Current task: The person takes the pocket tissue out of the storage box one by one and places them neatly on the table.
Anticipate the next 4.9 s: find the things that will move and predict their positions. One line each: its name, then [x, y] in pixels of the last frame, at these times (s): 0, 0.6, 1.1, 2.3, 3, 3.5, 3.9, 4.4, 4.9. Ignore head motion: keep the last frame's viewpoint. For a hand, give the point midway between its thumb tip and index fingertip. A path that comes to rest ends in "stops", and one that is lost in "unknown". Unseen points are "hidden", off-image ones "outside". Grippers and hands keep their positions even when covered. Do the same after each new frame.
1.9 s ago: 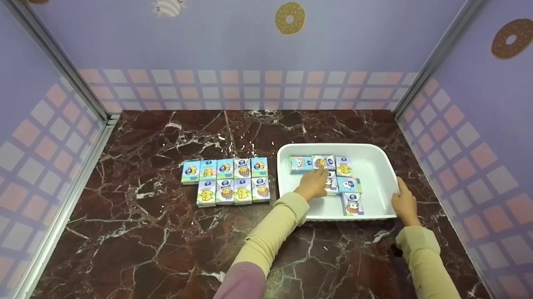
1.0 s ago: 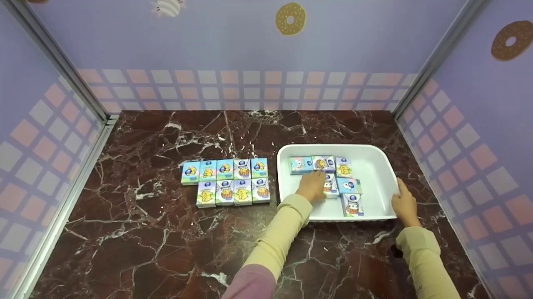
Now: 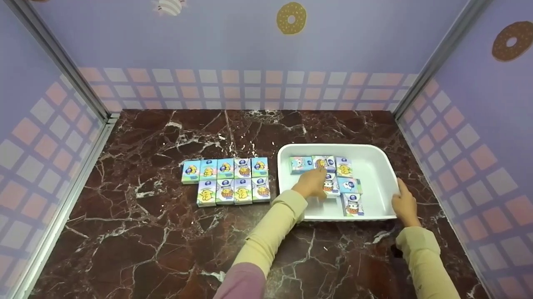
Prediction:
purple tissue pack with white cat: [330, 184] [319, 175] [307, 176] [270, 194] [263, 211] stops
left hand: [321, 184] [312, 172] [299, 173] [262, 191] [256, 208] [254, 208] [252, 210] [266, 196] [288, 175]

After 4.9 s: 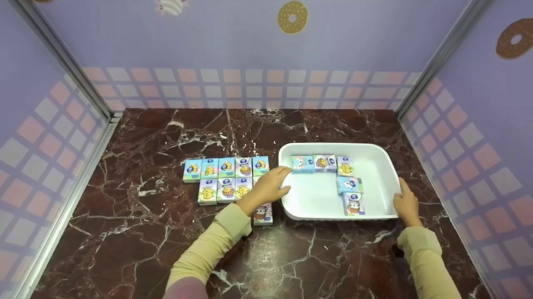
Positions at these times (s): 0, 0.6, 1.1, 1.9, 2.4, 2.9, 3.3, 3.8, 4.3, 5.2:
light blue tissue pack: [302, 164] [302, 164] [302, 164] [302, 164] [302, 163] [304, 167] [305, 168] [309, 178] [310, 178] [311, 182]
left hand: [288, 174] [297, 165] [296, 162] [295, 168] [296, 170] [297, 170] [297, 170] [301, 179] stops

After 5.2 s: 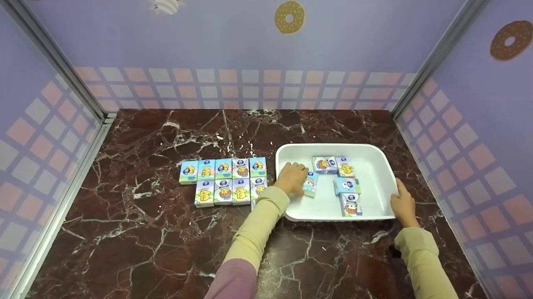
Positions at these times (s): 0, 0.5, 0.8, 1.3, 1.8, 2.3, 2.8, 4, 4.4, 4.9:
light blue tissue pack: [309, 184] [310, 184] [308, 179] [300, 174] [283, 180] [265, 188] [252, 197] [241, 211] stops
left hand: [300, 178] [301, 181] [300, 176] [292, 171] [275, 177] [259, 186] [245, 195] [235, 209] stops

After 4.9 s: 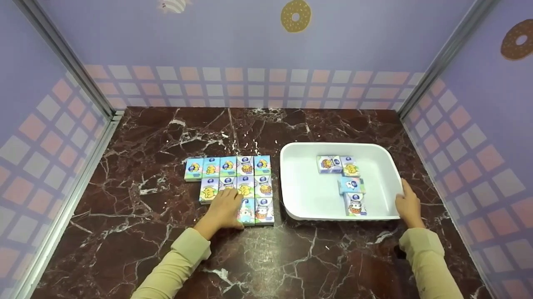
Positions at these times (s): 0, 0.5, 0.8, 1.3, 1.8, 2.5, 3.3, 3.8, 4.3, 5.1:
left hand: [240, 209] [242, 208] [247, 205] [271, 195] [301, 191] [332, 195] [346, 201] stops

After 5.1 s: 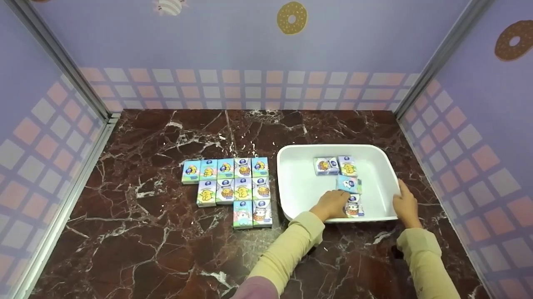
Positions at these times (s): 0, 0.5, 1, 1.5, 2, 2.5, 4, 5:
purple tissue pack with white cat: [353, 206] [352, 206] [347, 205] [338, 201] [328, 196] [319, 193] [262, 198] [232, 210]
left hand: [345, 205] [343, 205] [338, 204] [328, 200] [318, 195] [311, 189] [255, 196] [226, 204]

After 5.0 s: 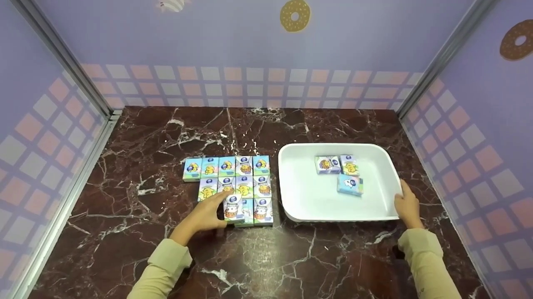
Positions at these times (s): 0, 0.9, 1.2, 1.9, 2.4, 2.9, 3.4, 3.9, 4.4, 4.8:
purple tissue pack with white cat: [233, 208] [222, 212] stops
left hand: [227, 202] [215, 208] [216, 209] [219, 208] [229, 202] [254, 194] [278, 190] [290, 185] [293, 184] [288, 182]

